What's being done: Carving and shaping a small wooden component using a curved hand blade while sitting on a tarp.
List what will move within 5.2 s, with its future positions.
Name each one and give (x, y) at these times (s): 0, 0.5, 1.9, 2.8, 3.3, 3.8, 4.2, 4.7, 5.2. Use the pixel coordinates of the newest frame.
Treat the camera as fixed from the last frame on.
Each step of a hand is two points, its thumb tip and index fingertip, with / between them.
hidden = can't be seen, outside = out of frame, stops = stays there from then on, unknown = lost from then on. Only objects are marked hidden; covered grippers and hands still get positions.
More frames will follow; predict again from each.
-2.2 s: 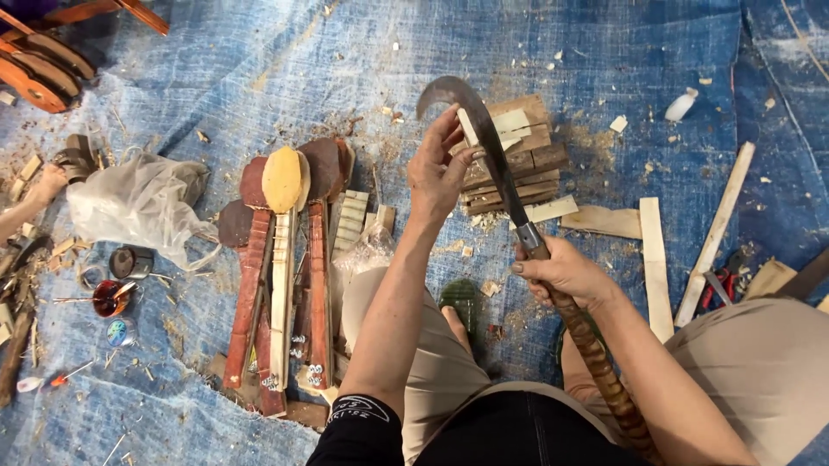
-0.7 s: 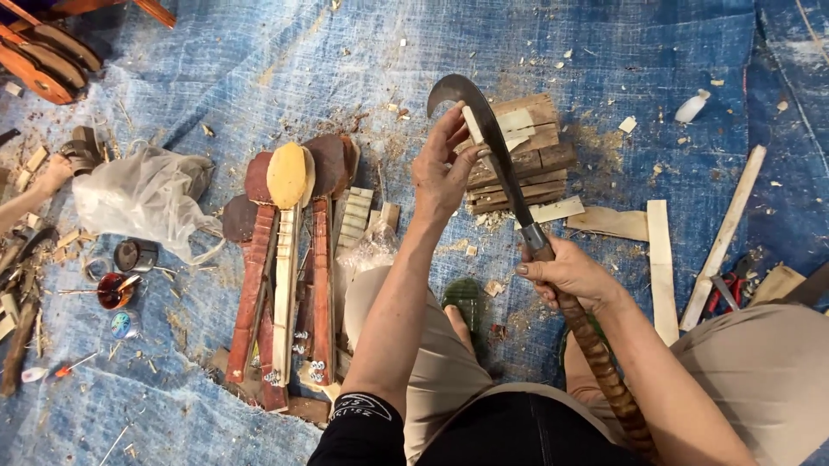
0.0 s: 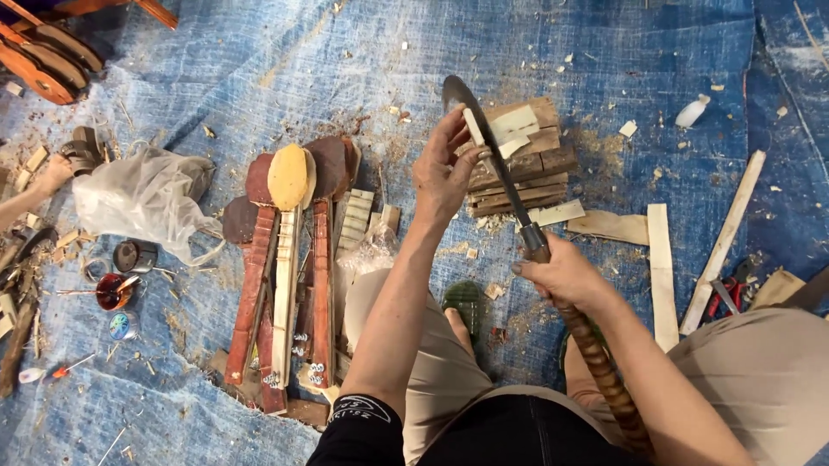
curved billhook blade with long wooden handle: (535, 242) (568, 235) (544, 234) (551, 238) (536, 237) (564, 238) (539, 236) (561, 238) (537, 239)
right hand: (523, 265)/(531, 255) (538, 267)/(544, 255) (525, 266)/(536, 257) (529, 267)/(539, 258) (520, 264)/(529, 256) (533, 269)/(542, 257) (522, 264)/(530, 257) (535, 266)/(548, 255) (522, 264)/(527, 259)

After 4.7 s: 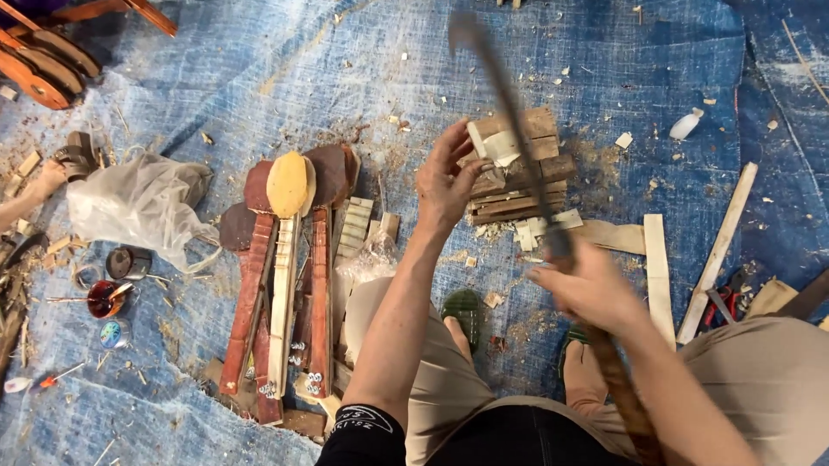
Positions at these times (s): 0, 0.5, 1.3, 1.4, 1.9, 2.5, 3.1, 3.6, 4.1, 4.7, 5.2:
curved billhook blade with long wooden handle: (558, 245) (535, 245) (534, 244) (533, 246) (534, 245) (559, 241) (534, 245) (530, 250) (543, 240) stops
right hand: (533, 271)/(545, 261) (520, 270)/(524, 265) (518, 270)/(523, 265) (516, 271)/(523, 266) (526, 271)/(533, 267) (531, 272)/(541, 265) (519, 271)/(526, 266) (521, 274)/(525, 267) (526, 270)/(537, 264) (521, 270)/(530, 267) (528, 272)/(538, 265)

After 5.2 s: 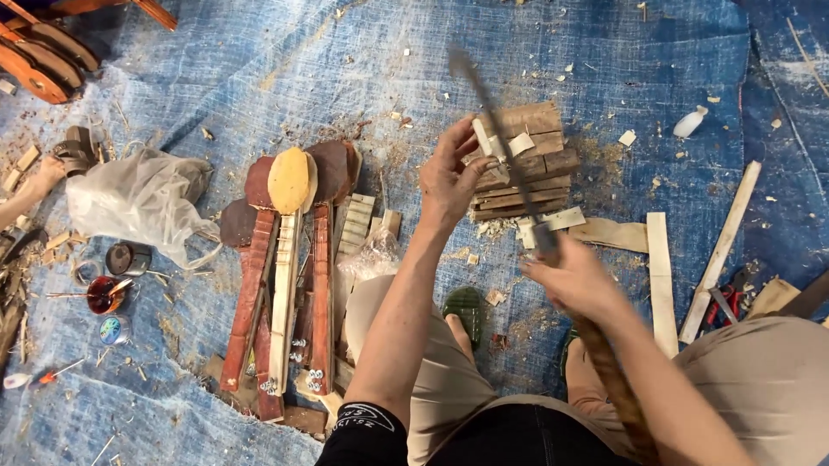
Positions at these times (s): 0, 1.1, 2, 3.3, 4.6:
curved billhook blade with long wooden handle: (544, 241) (524, 248) (559, 273) (546, 265) (541, 255)
small pale wooden piece: (483, 138) (444, 125) (473, 144) (459, 139) (476, 147)
left hand: (495, 156)/(471, 113) (469, 166)/(451, 122) (484, 161)/(472, 118) (472, 158)/(457, 118) (497, 170)/(465, 122)
right hand: (530, 268)/(540, 261) (515, 272)/(526, 266) outside (541, 310)/(550, 293) (537, 313)/(544, 307)

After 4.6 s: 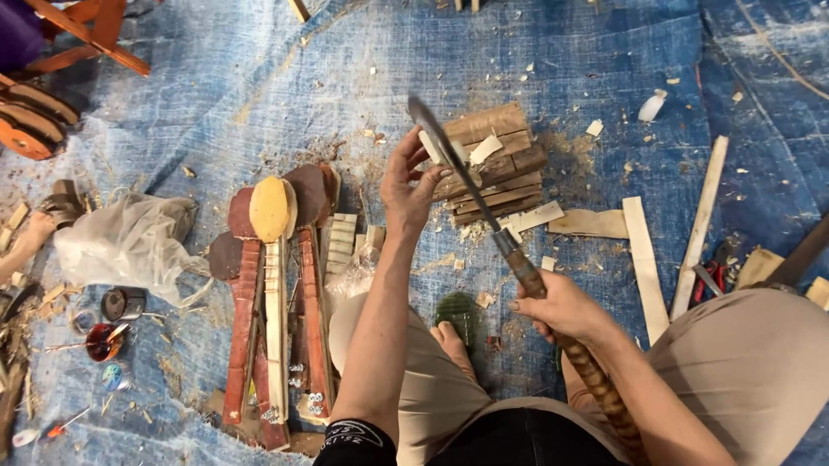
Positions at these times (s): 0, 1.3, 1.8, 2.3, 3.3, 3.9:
left hand: (453, 168)/(415, 125) (448, 162)/(416, 122) (380, 27)/outside unknown
right hand: (513, 305)/(520, 297) (519, 305)/(526, 299) (527, 294)/(531, 291) (519, 292)/(524, 288) (516, 303)/(524, 304) (517, 311)/(521, 307)

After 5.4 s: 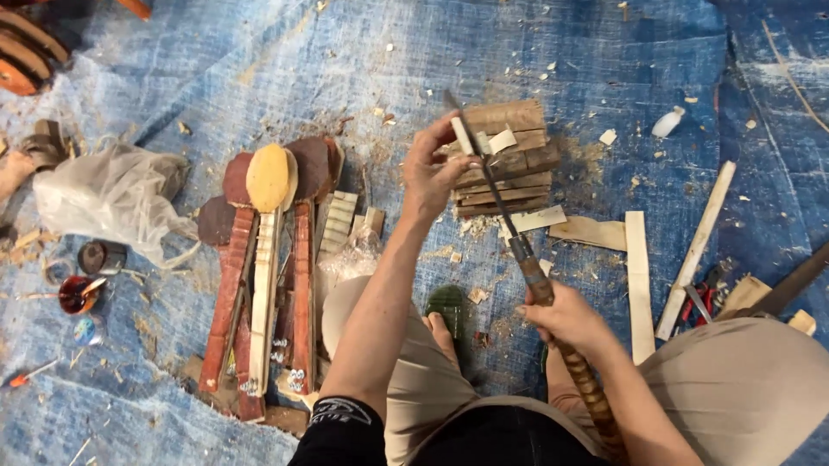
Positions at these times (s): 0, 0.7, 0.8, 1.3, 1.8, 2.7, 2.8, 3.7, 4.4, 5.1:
curved billhook blade with long wooden handle: (522, 249) (554, 249) (535, 254) (523, 246) (522, 246) (523, 246) (523, 246) (529, 242) (517, 248) (517, 247)
small pale wooden piece: (462, 137) (457, 139) (460, 143) (459, 137) (463, 142) (460, 134) (462, 135) (447, 127) (456, 135) (456, 134)

